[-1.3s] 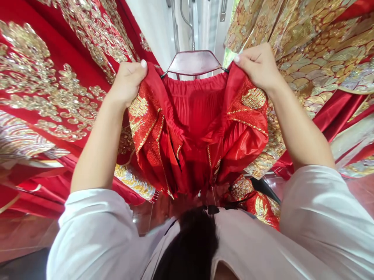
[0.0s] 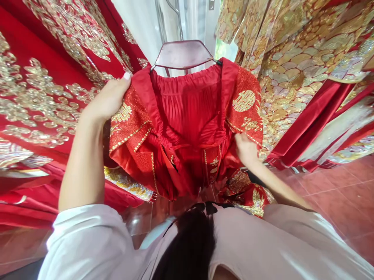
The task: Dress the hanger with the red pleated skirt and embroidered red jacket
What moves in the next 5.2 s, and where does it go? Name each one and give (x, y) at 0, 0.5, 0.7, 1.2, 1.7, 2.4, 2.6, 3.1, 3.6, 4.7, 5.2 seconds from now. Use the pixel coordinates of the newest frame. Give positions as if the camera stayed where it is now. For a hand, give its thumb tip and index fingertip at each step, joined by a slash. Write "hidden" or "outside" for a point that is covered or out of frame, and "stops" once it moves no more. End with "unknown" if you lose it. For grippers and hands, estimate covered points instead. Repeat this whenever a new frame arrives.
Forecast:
red pleated skirt: (187, 140) (190, 141) (189, 140) (187, 143) (191, 145) (192, 140) (191, 139) (191, 147) (194, 148) (194, 139) (190, 140)
left hand: (133, 77)/(135, 98) (137, 68)/(127, 91) (134, 54)/(122, 81) (139, 72)/(121, 91) (131, 98)/(128, 94) (174, 148)/(176, 159) (162, 132)/(139, 129) (139, 116)/(144, 108) (139, 98)/(137, 108) (142, 88)/(134, 92) unknown
right hand: (242, 146)/(236, 146) (226, 71)/(227, 75) (221, 64)/(236, 79) (243, 65)/(248, 87) (262, 56)/(247, 80) (223, 145)/(231, 155) (203, 150)/(213, 161) (188, 64)/(199, 65) (187, 65)/(203, 64) (187, 64)/(205, 67) (206, 87)/(209, 73)

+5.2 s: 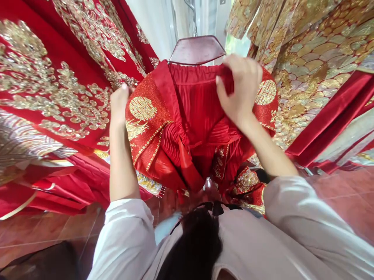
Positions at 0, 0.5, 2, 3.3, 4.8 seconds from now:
red pleated skirt: (202, 136) (204, 132) (204, 128) stops
right hand: (219, 82)/(223, 67) (223, 141)/(228, 142) (204, 173)/(207, 180) (202, 144)/(200, 150) (203, 154)/(200, 155)

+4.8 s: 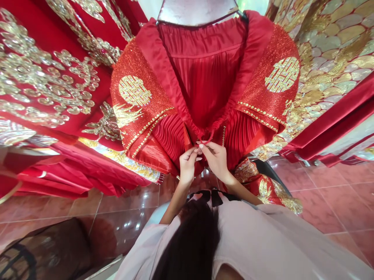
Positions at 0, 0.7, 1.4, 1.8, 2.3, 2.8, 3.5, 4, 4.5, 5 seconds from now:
left hand: (198, 150)/(200, 148) (204, 136)/(193, 135) (180, 145)/(175, 148) (206, 140)/(208, 149) (146, 100)/(146, 114) (204, 110)/(204, 112) (153, 54)/(137, 58) (179, 55)/(174, 56) (207, 78)/(198, 85) (188, 83)/(178, 88)
right hand: (201, 146)/(196, 146) (201, 147)/(199, 154) (201, 150)/(201, 160) (202, 148)/(204, 157) (248, 103)/(245, 105) (223, 95)/(220, 101) (258, 58)/(259, 59) (212, 57)/(204, 62) (206, 72)/(199, 73) (221, 75)/(225, 76)

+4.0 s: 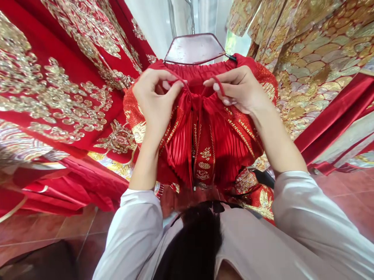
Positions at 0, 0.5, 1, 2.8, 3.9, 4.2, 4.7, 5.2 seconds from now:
embroidered red jacket: (255, 193) (255, 193) (255, 193) (255, 193) (258, 199) (259, 202) (246, 195) (193, 170)
left hand: (181, 84)/(177, 85) (204, 100)/(197, 105) (188, 104)/(179, 108) (149, 70)/(142, 90) (236, 182)/(235, 175) unknown
right hand: (208, 86)/(201, 89) (203, 95)/(197, 94) (216, 96)/(220, 97) unknown

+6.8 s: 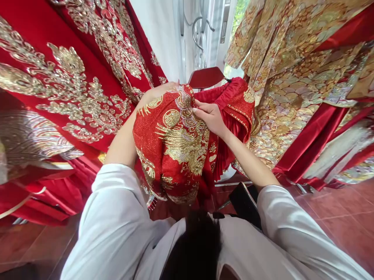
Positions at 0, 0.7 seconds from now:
embroidered red jacket: (174, 144) (167, 152)
left hand: (172, 81)/(178, 94) (182, 64)/(179, 89)
right hand: (191, 109)/(194, 121) (177, 119)/(177, 126)

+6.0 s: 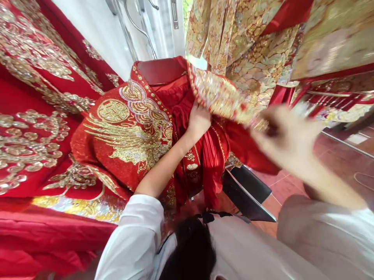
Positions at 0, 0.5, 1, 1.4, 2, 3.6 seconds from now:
embroidered red jacket: (158, 136) (166, 136) (168, 128) (172, 135) (173, 135) (175, 127)
right hand: (256, 126)/(253, 118) (239, 172)/(230, 165) (215, 127)/(210, 120) (175, 54)/(191, 67) (208, 92)/(203, 93) (174, 161)/(174, 158)

